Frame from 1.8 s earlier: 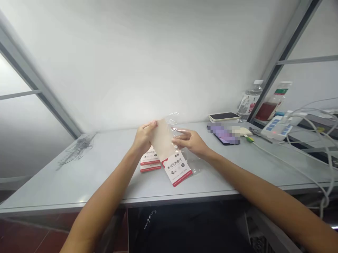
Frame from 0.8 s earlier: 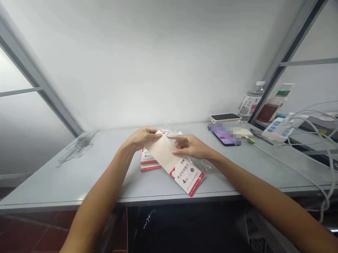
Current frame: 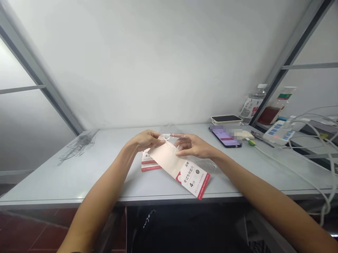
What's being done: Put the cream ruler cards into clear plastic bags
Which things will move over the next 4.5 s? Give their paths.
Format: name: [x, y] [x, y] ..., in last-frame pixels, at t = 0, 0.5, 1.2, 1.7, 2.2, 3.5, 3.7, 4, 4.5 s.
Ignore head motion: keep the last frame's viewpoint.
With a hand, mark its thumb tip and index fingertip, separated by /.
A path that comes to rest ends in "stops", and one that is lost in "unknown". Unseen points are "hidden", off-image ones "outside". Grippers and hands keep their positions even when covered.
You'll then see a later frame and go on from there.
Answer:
cream ruler card with red-and-white label: [178, 167] [176, 161] [174, 163] [172, 164] [171, 144] [168, 139] [170, 140] stops
clear plastic bag: [188, 151] [187, 147] [187, 149] [186, 150] [188, 142] [187, 139] [186, 137] [184, 141] [187, 140]
left hand: [166, 143]/[166, 143] [167, 130]/[160, 140] [166, 131]/[164, 135] [167, 134]/[158, 136] [171, 133]/[171, 134] [168, 130]/[167, 131] [169, 130]/[168, 131] [169, 131]/[168, 130] [172, 132]/[170, 126]
right hand: [179, 156]/[170, 135] [177, 152]/[171, 131] [177, 152]/[169, 134] [174, 154]/[169, 135] [176, 139]/[177, 128] [179, 132]/[181, 122] [179, 132]/[181, 121] [178, 133]/[181, 121] [178, 135]/[176, 132]

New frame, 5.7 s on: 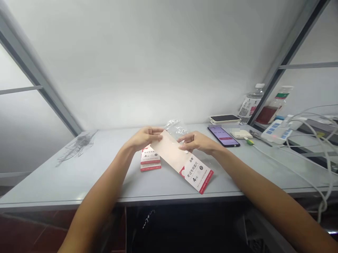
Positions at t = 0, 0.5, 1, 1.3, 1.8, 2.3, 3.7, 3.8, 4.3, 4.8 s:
cream ruler card with red-and-white label: [181, 160] [180, 160] [173, 143] [175, 142] [178, 139] [178, 142] stops
clear plastic bag: [187, 149] [186, 151] [182, 144] [176, 142] [178, 139] [178, 142] stops
left hand: [164, 137]/[170, 132] [166, 131]/[164, 135] [172, 136]/[171, 138] [171, 133]/[168, 138] [175, 138]/[168, 140] [172, 132]/[168, 137] [173, 134]/[170, 147] [174, 135]/[171, 147] stops
right hand: [181, 149]/[176, 143] [177, 149]/[174, 145] [177, 138]/[175, 131] [175, 139]/[173, 136] [176, 138]/[173, 135] [177, 138]/[173, 134] [177, 139]/[171, 139] [177, 139]/[171, 140] [177, 138]/[172, 140] [178, 136]/[174, 140]

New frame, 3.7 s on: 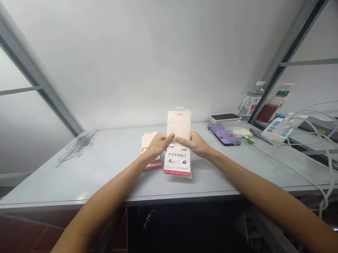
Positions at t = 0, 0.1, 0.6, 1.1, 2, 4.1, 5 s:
cream ruler card with red-and-white label: [178, 143] [178, 143] [178, 143] [179, 142] [180, 145] [179, 161] [179, 161]
clear plastic bag: [178, 142] [178, 143] [178, 142] [179, 142] [180, 145] [179, 161] [179, 161]
cream ruler card with red-and-white label: [149, 143] [149, 143] [149, 143] [149, 143] [149, 143] hidden [190, 130]
clear plastic bag: hidden hidden hidden hidden hidden [197, 142] [181, 131]
right hand: [178, 139]/[172, 139] [178, 140]/[172, 140] [178, 138]/[173, 140] [179, 137]/[175, 140] [179, 138]/[176, 142] [188, 142]/[192, 137] [178, 138]/[180, 133]

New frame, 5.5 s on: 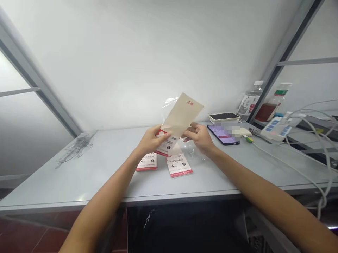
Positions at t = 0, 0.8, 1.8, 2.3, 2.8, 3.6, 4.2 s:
cream ruler card with red-and-white label: [178, 125] [166, 117] [152, 112] [159, 116] [169, 121] [167, 137] [171, 141]
clear plastic bag: [182, 131] [183, 134] [181, 128] [185, 124] [193, 120] [183, 131] [185, 133]
left hand: [172, 134]/[172, 132] [167, 127]/[165, 127] [156, 121]/[154, 122] [162, 124]/[161, 125] [169, 130]/[170, 134] [163, 124]/[164, 121] [167, 127]/[167, 121]
right hand: [182, 131]/[181, 127] [178, 135]/[179, 134] [178, 133]/[178, 132] [179, 131]/[178, 131] [183, 126]/[183, 123] [178, 135]/[173, 131] [178, 137]/[175, 128]

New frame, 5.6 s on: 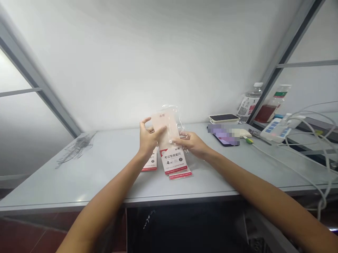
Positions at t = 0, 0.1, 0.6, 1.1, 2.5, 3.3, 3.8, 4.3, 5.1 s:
cream ruler card with red-and-white label: [169, 142] [172, 138] [177, 136] [182, 134] [180, 136] [180, 138] stops
left hand: [166, 128]/[155, 120] [168, 129]/[165, 127] [174, 137]/[164, 137] [169, 129]/[169, 137] [173, 134]/[175, 137] [175, 137]/[174, 138] [174, 135]/[174, 139] stops
right hand: [175, 139]/[171, 138] [177, 136]/[175, 135] [176, 137]/[173, 135] [179, 133]/[177, 131] [179, 137]/[176, 136] [178, 140]/[176, 139] stops

